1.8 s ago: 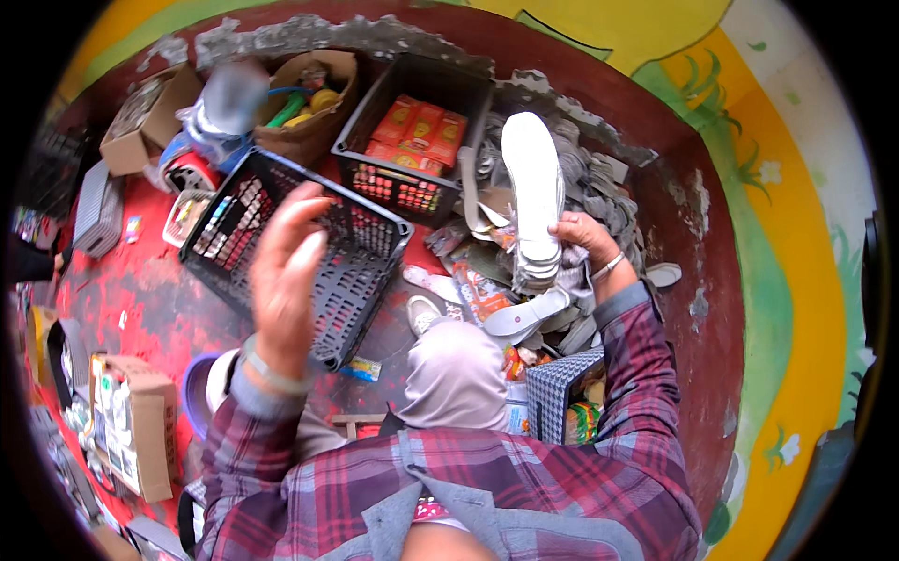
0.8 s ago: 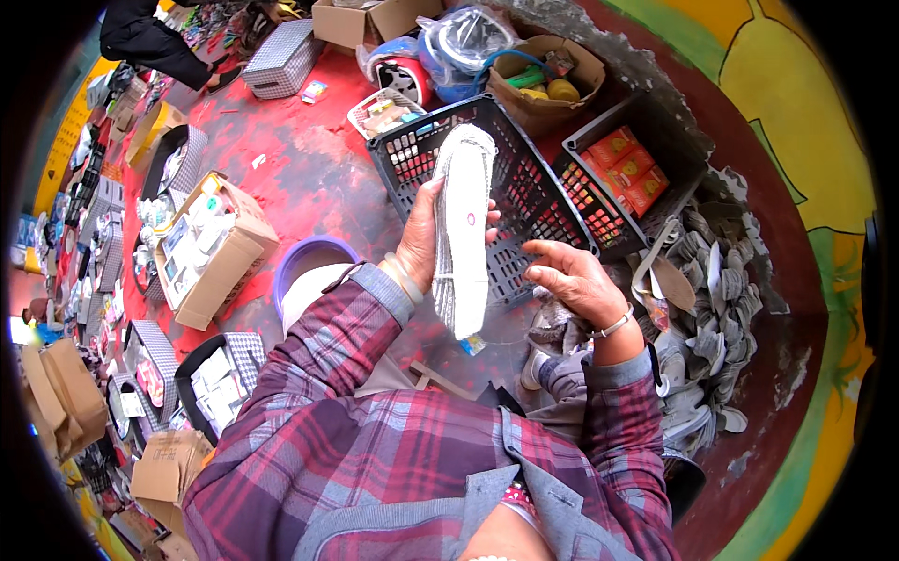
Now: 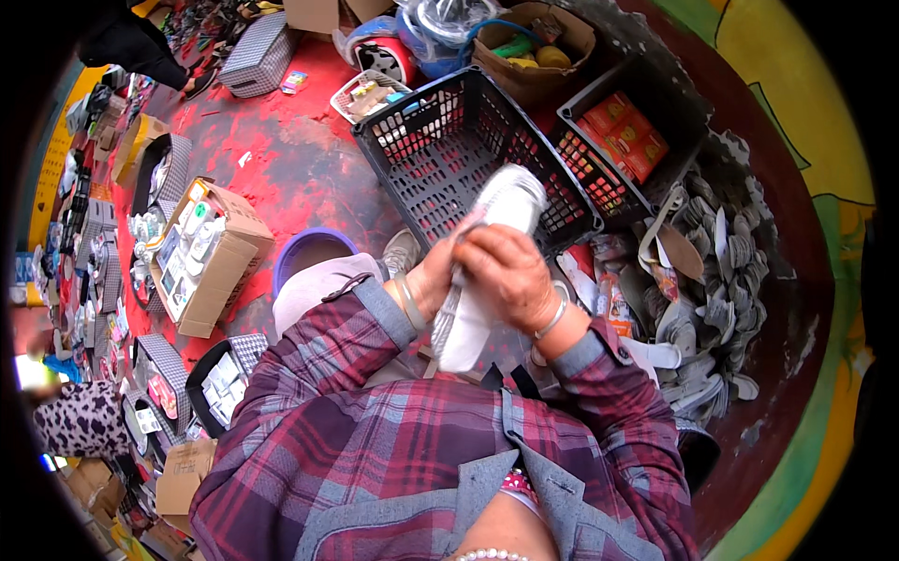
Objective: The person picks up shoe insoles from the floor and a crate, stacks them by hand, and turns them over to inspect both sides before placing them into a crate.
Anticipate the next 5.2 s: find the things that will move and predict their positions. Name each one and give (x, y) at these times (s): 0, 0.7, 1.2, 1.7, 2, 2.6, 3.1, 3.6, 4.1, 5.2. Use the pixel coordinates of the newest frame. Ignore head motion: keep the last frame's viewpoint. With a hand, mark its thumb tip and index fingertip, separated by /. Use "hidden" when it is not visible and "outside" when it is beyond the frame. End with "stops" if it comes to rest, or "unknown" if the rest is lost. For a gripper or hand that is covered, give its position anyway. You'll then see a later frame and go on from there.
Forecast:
stack of white insoles: (480, 273) (477, 274) (488, 277) (488, 287) (478, 255) (463, 241) (471, 235) (463, 217) (484, 260) (494, 275)
grey cloth: (475, 238) (466, 225) (508, 198) (516, 203) (598, 176) (432, 264) (523, 198) (448, 252) (501, 210) (505, 188)
left hand: (468, 211)/(502, 230) (467, 222)/(505, 241) (498, 234)/(523, 251) (502, 243)/(525, 265) (472, 196)/(520, 218) (456, 186)/(492, 195) (447, 171)/(486, 184) (458, 178)/(487, 190) (482, 199)/(520, 214) (523, 268)/(534, 255)
right hand: (479, 264)/(467, 244) (495, 232)/(481, 211) (533, 208)/(527, 194) (533, 202)/(527, 187) (601, 165)/(602, 153) (466, 256)/(461, 248) (527, 196)/(525, 183) (470, 267)/(462, 259) (527, 200)/(523, 194) (517, 203)/(516, 180)

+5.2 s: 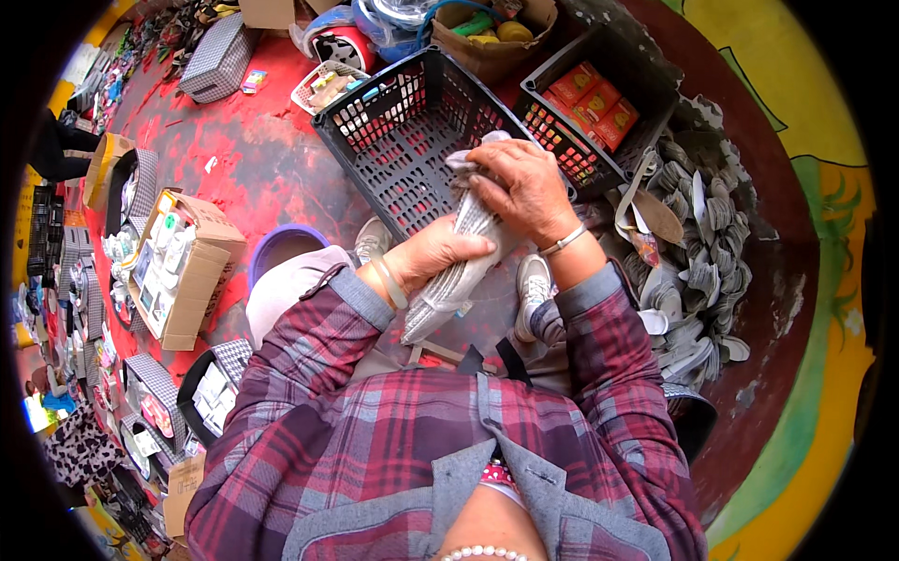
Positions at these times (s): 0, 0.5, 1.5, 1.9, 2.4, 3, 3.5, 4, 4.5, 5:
stack of white insoles: (464, 252) (416, 187) (449, 188) (484, 230) (489, 221) (435, 186) (422, 165) (413, 173) (398, 164) (371, 161)
grey cloth: (466, 163) (521, 185) (501, 144) (506, 132) (562, 136) (552, 147) (461, 255) (474, 261) (490, 263) (506, 265)
thin white binding band: (442, 306) (432, 230) (444, 251) (447, 291) (446, 277) (445, 260) (430, 230) (439, 240) (454, 226) (467, 213)
left hand: (492, 243)/(504, 229) (379, 140)/(423, 136) (458, 199)/(474, 162) (482, 256)/(499, 203) (477, 255)/(498, 197) (429, 176)/(457, 152) (433, 163)/(429, 134) (426, 165)/(416, 136) (425, 173)/(389, 140) (364, 145)/(347, 129)
right hand: (481, 176)/(477, 153) (536, 173)/(526, 163) (507, 176)/(513, 130) (517, 145)/(515, 124) (570, 128)/(568, 117) (571, 152)/(556, 141) (449, 238)/(450, 226) (462, 245)/(463, 239) (436, 249)/(440, 250) (488, 230)/(490, 231)

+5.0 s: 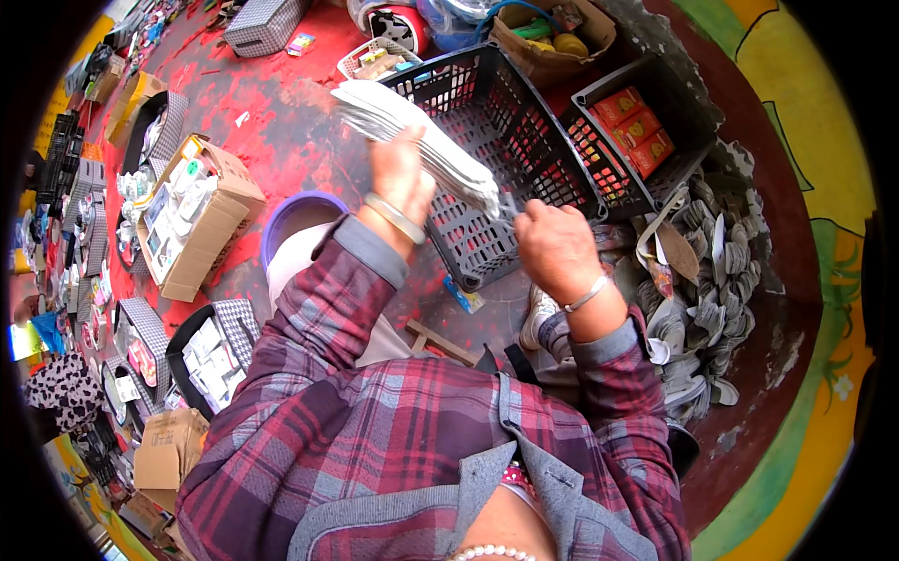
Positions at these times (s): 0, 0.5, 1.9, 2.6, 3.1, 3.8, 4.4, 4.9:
stack of white insoles: (421, 143) (428, 131) (516, 174) (515, 177) (534, 188) (542, 211) (550, 206) (542, 208)
grey cloth: (540, 270) (552, 274) (549, 260) (522, 266) (583, 233) (591, 242) (598, 244) (610, 246)
thin white binding band: (511, 213) hidden (496, 319) stops
left hand: (419, 126)/(402, 107) (406, 117)/(418, 91) (505, 184)/(526, 181) (523, 199)/(536, 202) (538, 238)/(548, 200) (520, 198)/(548, 217) (538, 245)/(552, 214) (507, 202)/(536, 210)
right hand: (528, 234)/(529, 235) (546, 253)/(546, 237) (556, 211)/(538, 204) (514, 225)/(536, 214) (596, 183)/(600, 150) (603, 175)/(592, 167) (609, 181)/(589, 155) (621, 180)/(599, 161)

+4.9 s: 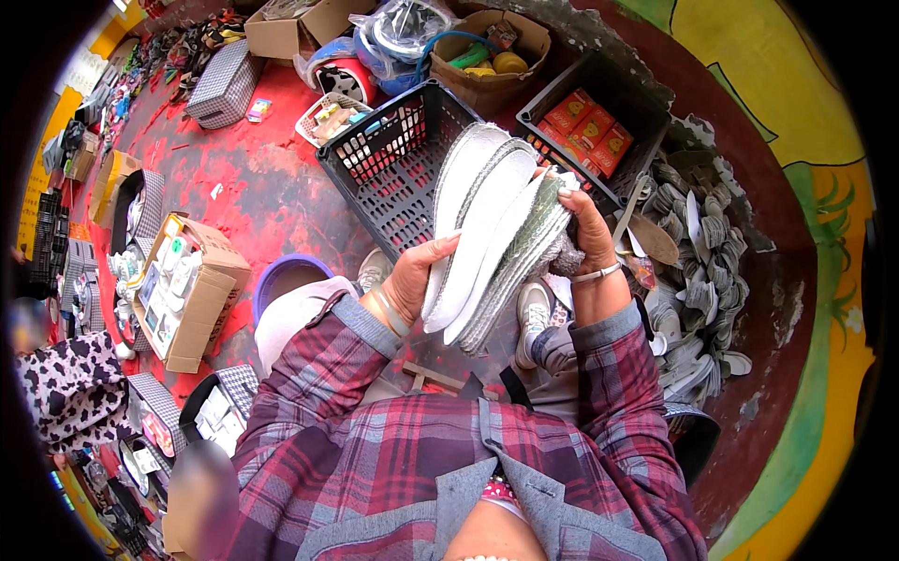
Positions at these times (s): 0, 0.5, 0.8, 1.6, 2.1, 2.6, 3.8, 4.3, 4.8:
stack of white insoles: (492, 236) (498, 240) (494, 236) (503, 254) (501, 253) (499, 245) (482, 261) (483, 275) (489, 297)
grey cloth: (566, 257) (550, 258) (557, 258) (538, 268) (547, 262) (556, 259) (561, 237) (499, 213) (587, 194)
left hand: (455, 238)/(489, 239) (479, 254)/(504, 255) (459, 237)/(495, 240) (510, 294)/(500, 235) (496, 253)/(509, 231) (478, 244)/(503, 228) (491, 283)/(505, 258) (498, 295)/(506, 250) (503, 306)/(511, 274)
right hand: (563, 191)/(539, 177) (537, 193)/(531, 182) (549, 193)/(534, 185) (518, 202)/(516, 192) (530, 196)/(519, 186) (547, 191)/(530, 183) (572, 180)/(555, 175) (493, 234)/(492, 197) (592, 168)/(580, 164)

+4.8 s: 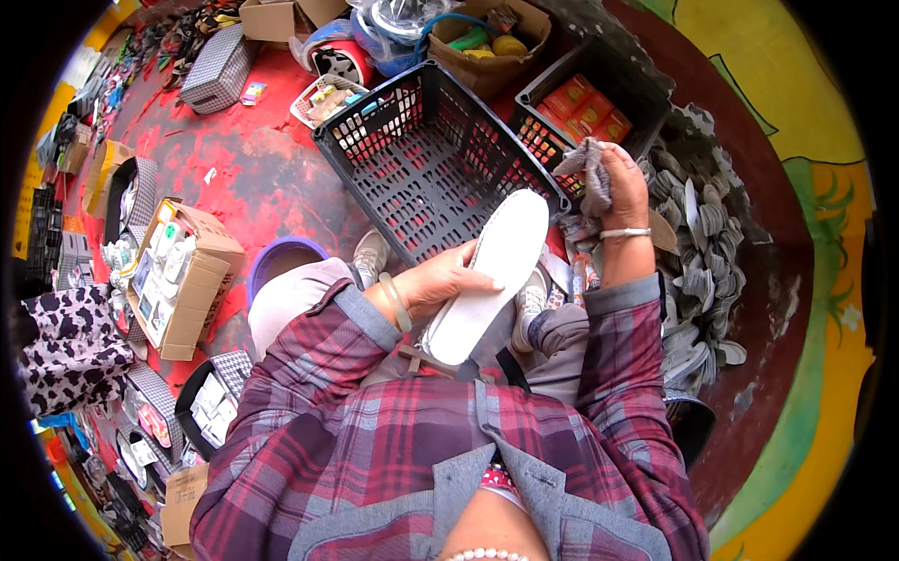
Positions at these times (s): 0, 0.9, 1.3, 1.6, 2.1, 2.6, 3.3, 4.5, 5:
stack of white insoles: (487, 276) (474, 308) (467, 302) (460, 306) (469, 279) (452, 256) (403, 211) (403, 216) (390, 206)
grey cloth: (587, 175) (492, 228) (524, 209) (469, 226) (530, 193) (589, 172) hidden (443, 311) (439, 208)
left hand: (502, 286)/(509, 254) (475, 293)/(494, 286) (478, 310)/(492, 275) (476, 302)/(485, 251) (479, 295)/(487, 242) (443, 241)/(472, 225) (371, 184)/(403, 175) (361, 192)/(385, 183) (368, 195)/(393, 185)
right hand: (592, 150)/(581, 145) (499, 212)/(489, 216) (535, 199)/(521, 186) (460, 273)/(454, 261) (528, 178)/(529, 168) (605, 147)/(594, 144) (472, 339)/(458, 344) (478, 310)/(457, 306) (423, 272)/(402, 262)

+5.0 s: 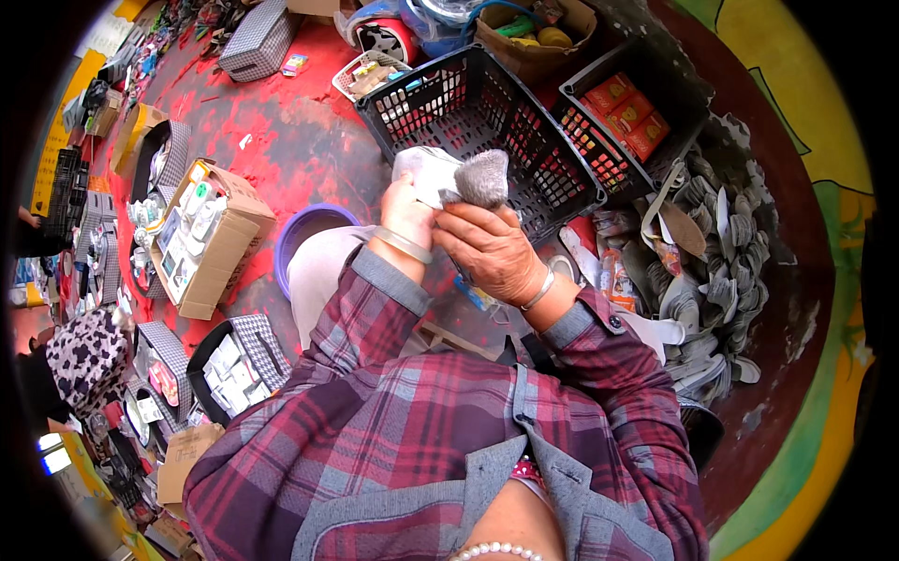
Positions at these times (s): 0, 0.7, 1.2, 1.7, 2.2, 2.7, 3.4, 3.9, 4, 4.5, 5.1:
stack of white insoles: (428, 178) (461, 165) (481, 144) (487, 192) (506, 217) (507, 230) (471, 198) (488, 207) (472, 202) (427, 180) (424, 179)
grey cloth: (482, 180) (554, 247) (569, 202) (575, 176) (549, 136) (530, 138) (479, 138) (507, 126) (483, 155) (503, 239) (525, 222)
left hand: (407, 166)/(433, 158) (430, 143)/(452, 129) (499, 171)/(486, 146) (451, 153)/(496, 152) (504, 191)/(514, 173) (508, 198)/(516, 179) (457, 161)/(469, 151) (468, 165)/(488, 161) (450, 159)/(473, 155) (385, 161)/(409, 155) (380, 165)/(407, 157)
right hand: (460, 242)/(441, 229) (523, 203)/(514, 180) (500, 209)/(517, 192) (612, 155)/(594, 131) (549, 167)/(553, 153) (543, 162)/(540, 140) (484, 186)/(483, 154) (506, 151)/(510, 127) (487, 177)/(482, 153) (523, 252)/(511, 239) (495, 247)/(486, 210)

